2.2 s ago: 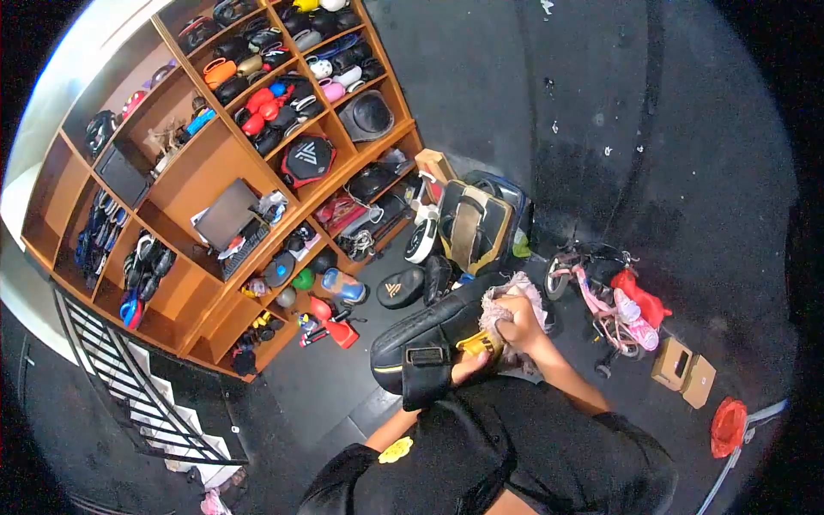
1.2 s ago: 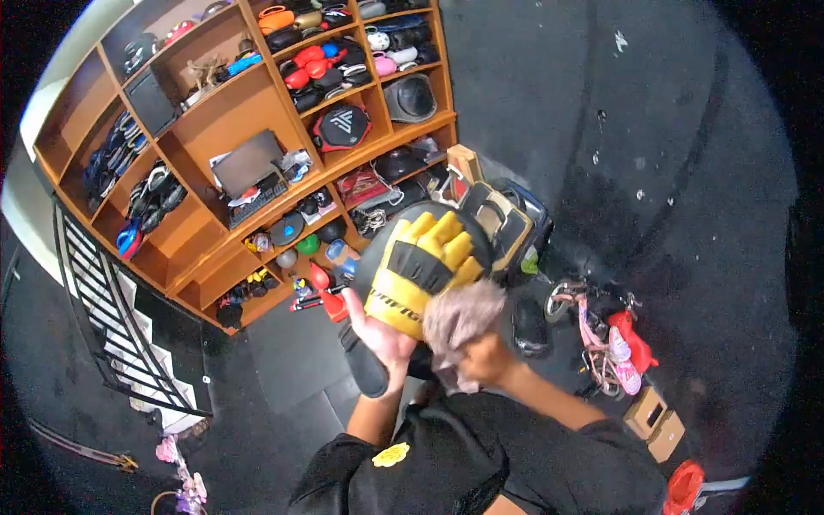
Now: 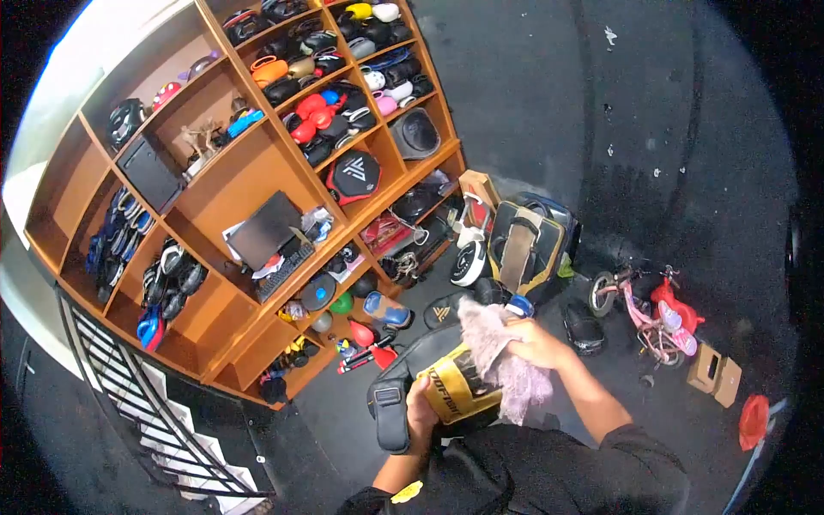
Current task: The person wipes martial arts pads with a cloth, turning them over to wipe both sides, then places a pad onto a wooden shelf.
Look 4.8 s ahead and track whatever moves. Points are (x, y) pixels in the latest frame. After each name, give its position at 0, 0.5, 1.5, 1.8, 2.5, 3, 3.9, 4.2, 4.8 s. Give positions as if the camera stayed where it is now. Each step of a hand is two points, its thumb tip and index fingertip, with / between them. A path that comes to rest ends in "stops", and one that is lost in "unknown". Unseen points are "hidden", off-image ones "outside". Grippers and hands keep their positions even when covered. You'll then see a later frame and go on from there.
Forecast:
black and yellow focus mitt: (440, 380) (417, 336) (506, 362) (527, 324) (547, 292) (551, 355) (453, 374) (446, 367) (427, 333)
pink fluffy cloth: (505, 358) (492, 344) (548, 318) (534, 262) (547, 230) (546, 234) (436, 310) (453, 322) (510, 400)
left hand: (422, 378)/(448, 362) (387, 345)/(420, 320) (478, 310)/(508, 305) (460, 252)/(511, 231) (577, 259)/(586, 261) (560, 331)/(586, 306) (470, 400)/(461, 371) (457, 372)/(458, 351) (450, 379)/(451, 351)
right hand: (503, 346)/(488, 337) (494, 352)/(489, 343) (517, 340)/(522, 330) (542, 344)/(542, 325) (576, 333)/(569, 312) (584, 320)/(583, 292) (478, 346)/(480, 316) (537, 337)/(520, 325) (490, 390)/(489, 380)

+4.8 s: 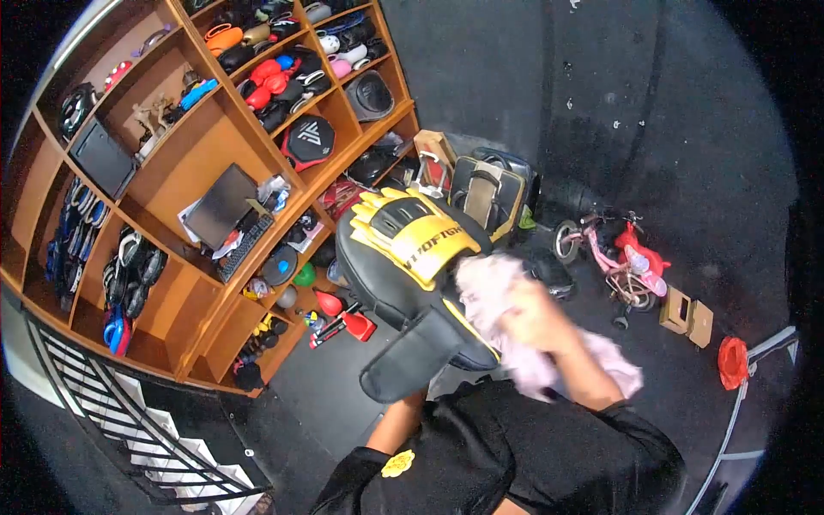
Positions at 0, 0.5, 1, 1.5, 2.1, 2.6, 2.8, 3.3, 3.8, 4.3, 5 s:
black and yellow focus mitt: (418, 270) (422, 269) (422, 267) (448, 267) (424, 263) (417, 276) (410, 284) (424, 287) (441, 270) (491, 231) (543, 212)
pink fluffy cloth: (521, 322) (501, 344) (518, 301) (508, 330) (500, 321) (458, 311) (444, 315) (473, 298) (530, 292) (520, 275) (581, 246)
left hand: (451, 315)/(445, 288) (438, 361)/(440, 340) (353, 296)/(352, 245) (412, 268)/(384, 221) (405, 277)/(365, 238) (416, 300)/(370, 264) (408, 315)/(367, 278) (430, 312)/(389, 275) (429, 275)/(393, 249) (488, 246)/(451, 218) (544, 222)/(503, 206)
right hand: (500, 314)/(497, 305) (458, 298)/(445, 270) (448, 307)/(432, 269) (467, 313)/(457, 278) (515, 328)/(509, 318) (463, 320)/(453, 300) (450, 325)/(449, 309) (493, 290)/(474, 277) (553, 274)/(536, 272) (531, 281)/(527, 271) (593, 253)/(594, 250)

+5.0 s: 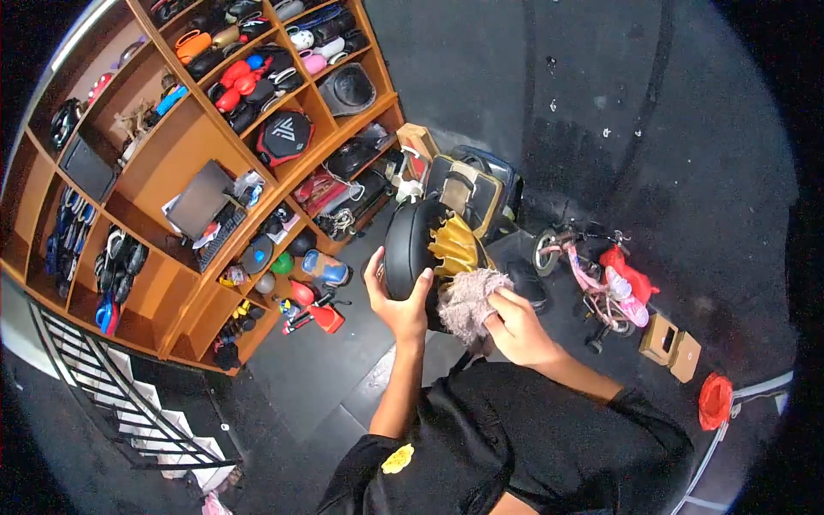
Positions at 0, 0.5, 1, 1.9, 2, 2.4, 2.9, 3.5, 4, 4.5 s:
black and yellow focus mitt: (431, 257) (480, 251) (459, 260) (410, 278) (397, 280) (323, 280) (344, 293) (371, 315) (427, 316) (478, 270)
pink fluffy cloth: (471, 304) (505, 298) (546, 279) (457, 290) (441, 289) (453, 299) (490, 318) (469, 382) (509, 396) (507, 351)
left hand: (429, 270)/(383, 249) (481, 266)/(436, 240) (444, 279)/(398, 254) (406, 306)/(356, 275) (390, 307)/(343, 278) (265, 309)/(252, 279) (254, 280)/(277, 263) (294, 262)/(321, 261) (362, 316)/(355, 269) (398, 244)/(417, 222)
right hand: (485, 314)/(489, 310) (514, 309)/(512, 299) (569, 271)/(552, 256) (470, 293)/(462, 284) (457, 299)/(450, 291) (493, 288)/(482, 274) (462, 312)/(454, 306) (460, 353)/(446, 346) (503, 364)/(478, 348) (519, 326)/(511, 326)

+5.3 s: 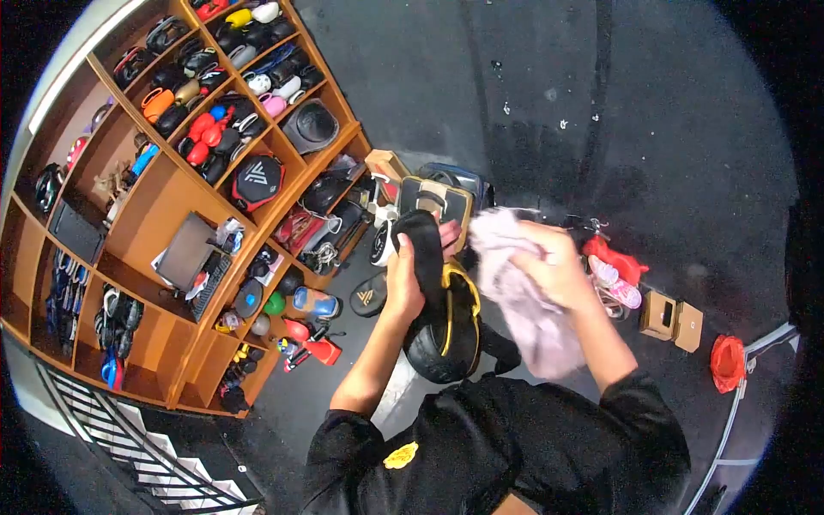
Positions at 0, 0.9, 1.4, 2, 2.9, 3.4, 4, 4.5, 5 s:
black and yellow focus mitt: (444, 315) (359, 344) (271, 360) (225, 352) (354, 356) (399, 346) (387, 335) (344, 325) (351, 267)
pink fluffy cloth: (525, 290) (376, 286) (357, 334) (343, 406) (376, 299) (421, 285) (499, 259) (396, 348) (339, 349)
left hand: (400, 233)/(433, 220) (282, 254)/(324, 231) (183, 306)/(202, 287) (132, 346)/(131, 334) (365, 348)/(350, 314) (388, 307)/(380, 314) (326, 303)/(341, 304) (364, 298)/(364, 285) (357, 361)/(350, 328)
right hand: (511, 258)/(501, 233) (378, 329)/(374, 317) (359, 373)/(356, 362) (348, 402)/(331, 386) (319, 308)/(329, 301) (420, 234)/(410, 239) (543, 204)/(523, 179) (397, 371)/(369, 314) (336, 369)/(324, 300)

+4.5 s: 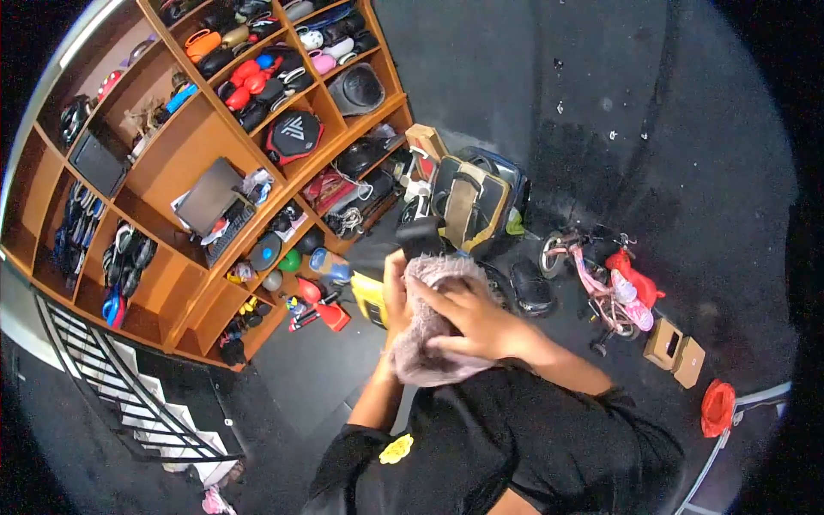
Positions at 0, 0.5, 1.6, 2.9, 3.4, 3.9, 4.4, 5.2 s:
black and yellow focus mitt: (386, 290) (398, 231) (327, 309) (402, 240) (383, 239) (346, 240) (366, 315) (346, 312)
pink fluffy cloth: (440, 322) (326, 318) (307, 364) (449, 309) (533, 248) (356, 200) (285, 258) (265, 290)
left hand: (413, 265)/(414, 251) (388, 330)/(384, 294) (364, 287)/(375, 265) (392, 274)/(334, 255) (375, 279)/(317, 256) (359, 316)/(342, 306) (353, 321)/(328, 289) (348, 340)/(328, 315)
right hand: (436, 346)/(419, 281) (371, 335)/(374, 259) (379, 358)/(393, 317) (490, 300)/(494, 292) (612, 249)/(590, 243) (463, 254)/(466, 234) (333, 304)/(320, 254) (353, 304)/(360, 287)

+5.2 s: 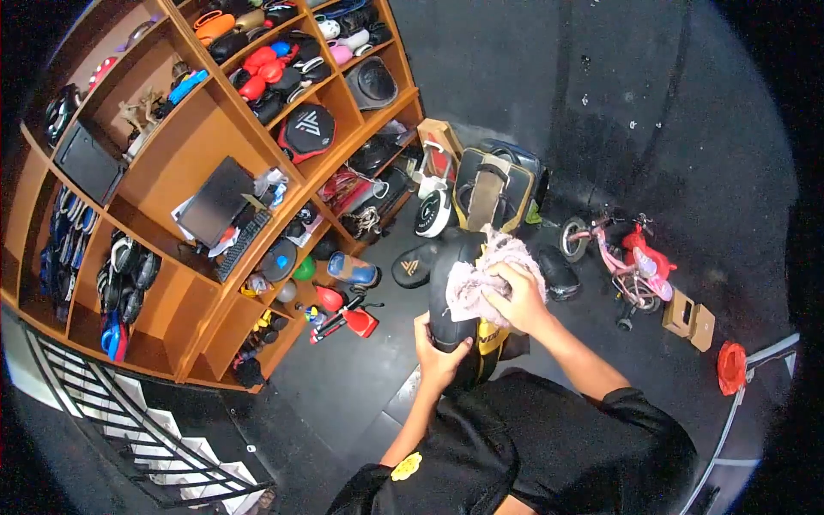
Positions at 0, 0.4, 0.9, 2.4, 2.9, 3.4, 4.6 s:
black and yellow focus mitt: (463, 306) (468, 300) (517, 250) (509, 240) (467, 267) (506, 271) (514, 169)
pink fluffy cloth: (492, 277) (509, 270) (582, 228) (601, 208) stops
left hand: (470, 338)/(439, 314) (475, 335)/(445, 310) (518, 279)/(487, 257) (508, 250)/(479, 250) (453, 283)/(434, 283) (445, 319)/(454, 318) (468, 235)/(442, 234)
right hand: (484, 295)/(490, 275) (498, 305)/(499, 271) (578, 237)/(584, 222) (588, 234)/(594, 226) (536, 215)/(513, 216) (476, 234)/(455, 250) (508, 137)/(495, 150)

